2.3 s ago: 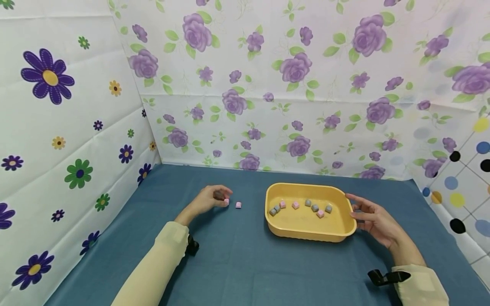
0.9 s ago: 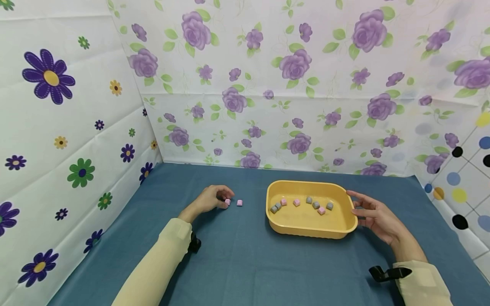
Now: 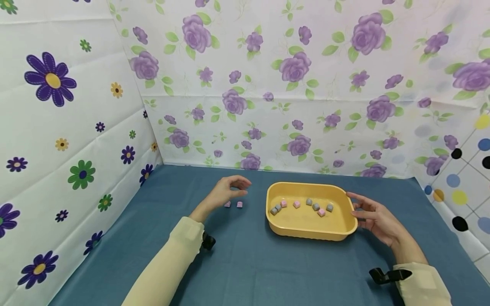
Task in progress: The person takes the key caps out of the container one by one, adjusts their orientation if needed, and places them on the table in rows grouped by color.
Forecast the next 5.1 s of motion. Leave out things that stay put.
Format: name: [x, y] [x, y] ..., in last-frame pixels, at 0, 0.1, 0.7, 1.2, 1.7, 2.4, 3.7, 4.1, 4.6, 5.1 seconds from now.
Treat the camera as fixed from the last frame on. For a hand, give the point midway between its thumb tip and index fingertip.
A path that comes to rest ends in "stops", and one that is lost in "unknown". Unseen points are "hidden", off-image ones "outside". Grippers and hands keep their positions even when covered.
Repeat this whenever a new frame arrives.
pink key cap: [296, 204] [296, 204] [296, 204] [296, 204] [296, 204] [296, 204] [303, 209] [304, 209] [305, 207] [308, 199]
left hand: [246, 187] [249, 185] [262, 184] [272, 184] [284, 187] [294, 191] [306, 204] [306, 206] [307, 204] [309, 197]

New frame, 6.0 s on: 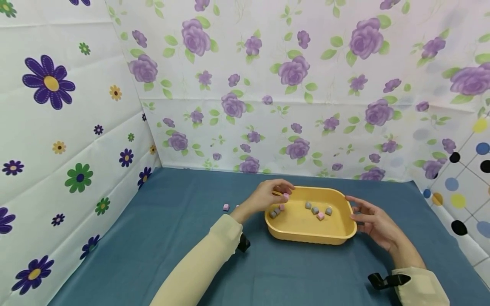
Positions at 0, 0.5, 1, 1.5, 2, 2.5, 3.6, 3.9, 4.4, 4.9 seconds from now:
pink key cap: [286, 196] [270, 195] [258, 195] [245, 196] [235, 196] [224, 197] [216, 205] stops
left hand: [288, 193] [272, 190] [259, 190] [248, 192] [237, 192] [226, 192] [218, 200] stops

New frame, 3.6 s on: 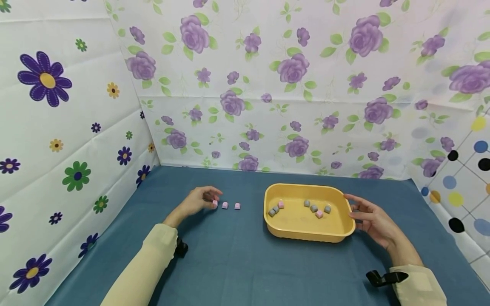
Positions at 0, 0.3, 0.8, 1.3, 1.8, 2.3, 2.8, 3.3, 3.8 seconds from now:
left hand: [217, 198] [217, 200] [218, 201] [218, 201] [219, 200] [223, 191] [237, 188] [251, 187] [262, 187]

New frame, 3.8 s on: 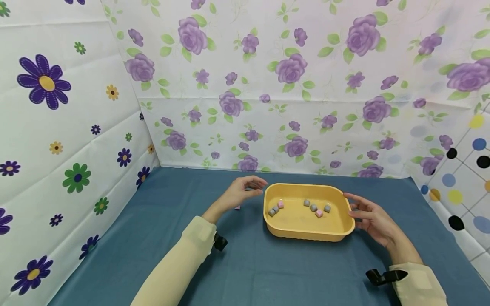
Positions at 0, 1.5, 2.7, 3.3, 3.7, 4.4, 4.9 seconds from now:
pink key cap: [280, 204] [280, 204] [280, 204] [282, 207] [291, 212] stops
left hand: [261, 187] [278, 189] [293, 192] [296, 194] [301, 198] [296, 209] [296, 211]

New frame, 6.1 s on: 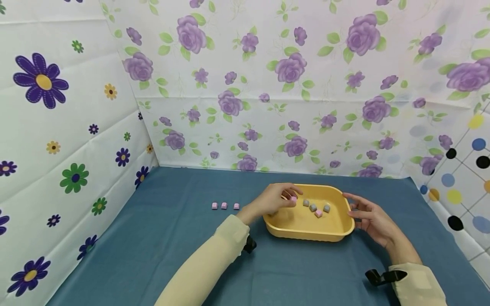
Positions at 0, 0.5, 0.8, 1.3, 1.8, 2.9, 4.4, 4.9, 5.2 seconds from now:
pink key cap: [293, 200] [276, 191] [265, 189] [252, 190] [239, 189] [208, 190] [205, 204] stops
left hand: [295, 198] [279, 188] [269, 186] [254, 187] [240, 186] [210, 186] [206, 200] [206, 198] [210, 190]

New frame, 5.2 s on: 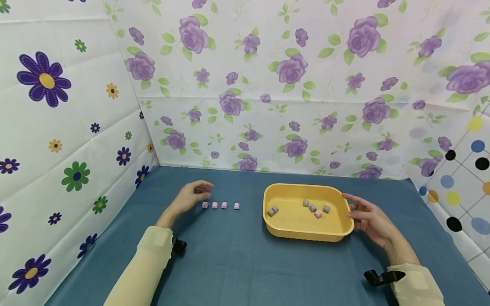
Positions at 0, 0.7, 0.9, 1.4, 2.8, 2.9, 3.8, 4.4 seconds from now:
left hand: [210, 190] [216, 189] [215, 189] [219, 185] [268, 182] [272, 182] [311, 189] [324, 195]

